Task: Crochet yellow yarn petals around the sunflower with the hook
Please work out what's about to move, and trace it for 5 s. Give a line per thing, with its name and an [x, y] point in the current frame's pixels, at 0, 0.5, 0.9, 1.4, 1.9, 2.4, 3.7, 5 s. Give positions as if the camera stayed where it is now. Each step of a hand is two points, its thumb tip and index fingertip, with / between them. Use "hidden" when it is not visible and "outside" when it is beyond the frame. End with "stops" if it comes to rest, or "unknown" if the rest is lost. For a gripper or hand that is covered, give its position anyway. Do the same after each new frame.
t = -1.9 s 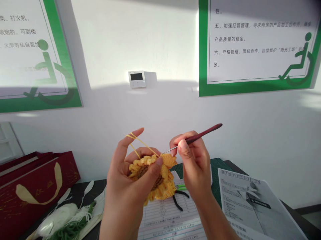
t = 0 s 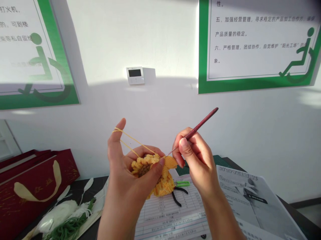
crochet hook with dark red handle: [193, 132] [186, 133] [176, 137] [184, 145] [193, 144] [191, 143] [183, 158] [201, 134]
yellow crocheted sunflower: [151, 171] [151, 174] [150, 175] [147, 175] [155, 171] [156, 171] [151, 169] [146, 165]
left hand: [165, 153]/[124, 123] [165, 154]/[112, 125] [162, 151]/[111, 127] [159, 150]/[109, 127] [165, 158]/[115, 120] [137, 148]/[130, 116] [144, 144]/[137, 127] [159, 148]/[104, 121]
right hand: [181, 136]/[179, 149] [176, 136]/[176, 150] [171, 135]/[169, 142] [164, 151]/[165, 150] [170, 143]/[173, 143] [167, 141]/[170, 142] [160, 151]/[164, 152] [186, 133]/[181, 144]

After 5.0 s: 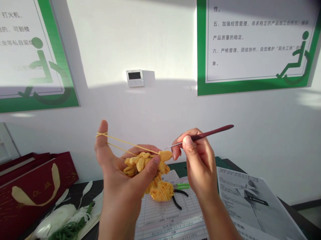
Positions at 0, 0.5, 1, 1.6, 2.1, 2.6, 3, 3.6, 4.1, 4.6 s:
crochet hook with dark red handle: [200, 137] [204, 139] [200, 138] [188, 136] [178, 143] [172, 147] [178, 141] [190, 137] [187, 142] [181, 144]
yellow crocheted sunflower: [145, 168] [146, 167] [147, 167] [147, 168] [147, 171] [144, 174] [153, 189] [153, 170] [151, 170] [150, 175]
left hand: [159, 150]/[104, 124] [161, 152]/[98, 125] [162, 154]/[93, 125] [159, 153]/[94, 124] [150, 147]/[95, 125] [112, 143]/[109, 128] [104, 139]/[118, 164] [133, 149]/[126, 121] [164, 151]/[105, 124] [163, 155]/[115, 126]
right hand: [186, 136]/[180, 147] [180, 142]/[177, 152] [178, 142]/[177, 153] [175, 137]/[175, 150] [168, 145]/[166, 152] [164, 148]/[164, 155] [172, 140]/[169, 148] [177, 138]/[176, 144] [175, 142]/[172, 146] [169, 148]/[168, 153]

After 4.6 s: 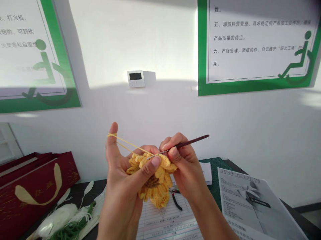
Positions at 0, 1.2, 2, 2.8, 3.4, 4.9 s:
crochet hook with dark red handle: [182, 145] [179, 144] [183, 142] [194, 158] [189, 140] [195, 146]
yellow crocheted sunflower: [150, 175] [154, 185] [151, 173] [155, 181] [151, 181] [150, 180]
left hand: [164, 155]/[116, 126] [169, 171]/[134, 120] [164, 155]/[102, 126] [166, 161]/[139, 133] [165, 162]/[134, 127] [161, 158]/[126, 129]
right hand: [170, 149]/[168, 153] [178, 140]/[175, 154] [168, 144]/[167, 148] [169, 155]/[171, 155] [178, 144]/[174, 148] [179, 148]/[178, 151]

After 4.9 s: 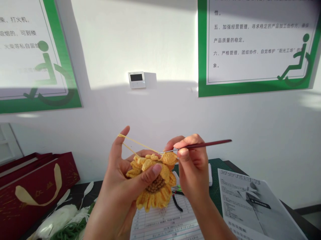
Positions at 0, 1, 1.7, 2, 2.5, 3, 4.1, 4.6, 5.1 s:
crochet hook with dark red handle: [196, 146] [196, 178] [216, 159] [189, 142] [195, 159] [188, 157] [182, 149] [185, 147] [179, 148]
yellow crocheted sunflower: [152, 180] [150, 181] [148, 173] [150, 180] [149, 183] [152, 187] [155, 187] [157, 193] [151, 184]
left hand: [163, 158]/[127, 129] [163, 161]/[130, 131] [165, 157]/[121, 124] [163, 159]/[132, 126] [160, 163]/[134, 126] [159, 164]/[147, 133] [174, 170]/[136, 124] [176, 188]/[151, 128] [171, 165]/[131, 122]
right hand: [180, 149]/[179, 151] [167, 163]/[165, 170] [180, 156]/[179, 160] [177, 146]/[183, 151] [168, 162]/[175, 161] [169, 160]/[175, 159] [175, 160]/[175, 158] [182, 148]/[181, 155] [171, 153]/[174, 156]

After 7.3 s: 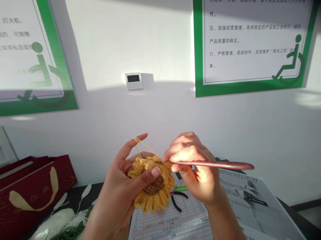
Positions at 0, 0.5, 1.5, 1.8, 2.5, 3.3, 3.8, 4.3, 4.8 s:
crochet hook with dark red handle: [207, 164] [201, 145] [205, 181] [192, 203] [194, 170] [194, 181] [199, 170] [189, 167] [196, 189]
yellow crocheted sunflower: [152, 182] [154, 185] [153, 179] [150, 181] [148, 169] [159, 156] [155, 156] [157, 164] [144, 162]
left hand: [165, 166]/[145, 136] [165, 167]/[147, 136] [168, 161]/[143, 136] [161, 159]/[137, 131] [142, 152]/[140, 132] [156, 160]/[136, 129] [167, 160]/[128, 128] [164, 158]/[140, 134] [155, 157]/[126, 128]
right hand: [173, 160]/[175, 173] [180, 153]/[181, 154] [169, 161]/[169, 176] [162, 167]/[162, 181] [170, 161]/[165, 172] [168, 158]/[161, 167] [170, 156]/[166, 161] [165, 163]/[171, 167] [169, 162]/[162, 167]

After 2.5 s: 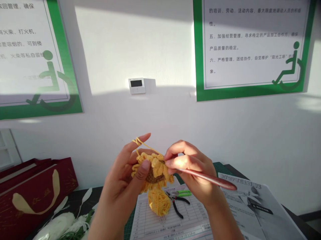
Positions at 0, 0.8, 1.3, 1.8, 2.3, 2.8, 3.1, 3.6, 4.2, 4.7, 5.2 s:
crochet hook with dark red handle: [197, 174] [196, 184] [201, 174] [191, 171] [199, 192] [174, 153] [180, 154] [178, 155] [177, 159] [180, 157] [172, 154]
yellow crocheted sunflower: [152, 172] [163, 160] [159, 160] [160, 168] [148, 165] [159, 187] [155, 187] [161, 198] [157, 196] [161, 206] [153, 186]
left hand: [147, 156]/[145, 136] [160, 163]/[140, 133] [171, 164]/[133, 132] [167, 162]/[144, 138] [159, 161]/[132, 133] [161, 167]/[147, 137] [159, 166]/[137, 133] [164, 179]/[148, 132] [168, 185]/[148, 134] [169, 200]/[156, 136] [167, 175]/[160, 162]
right hand: [173, 165]/[168, 175] [171, 162]/[165, 171] [173, 160]/[170, 165] [168, 166]/[174, 171] [172, 166]/[166, 171] [173, 147]/[174, 158] [173, 155]/[176, 160] [174, 162]/[176, 163] [174, 165]/[175, 165] [179, 160]/[176, 166] [170, 151]/[173, 164]

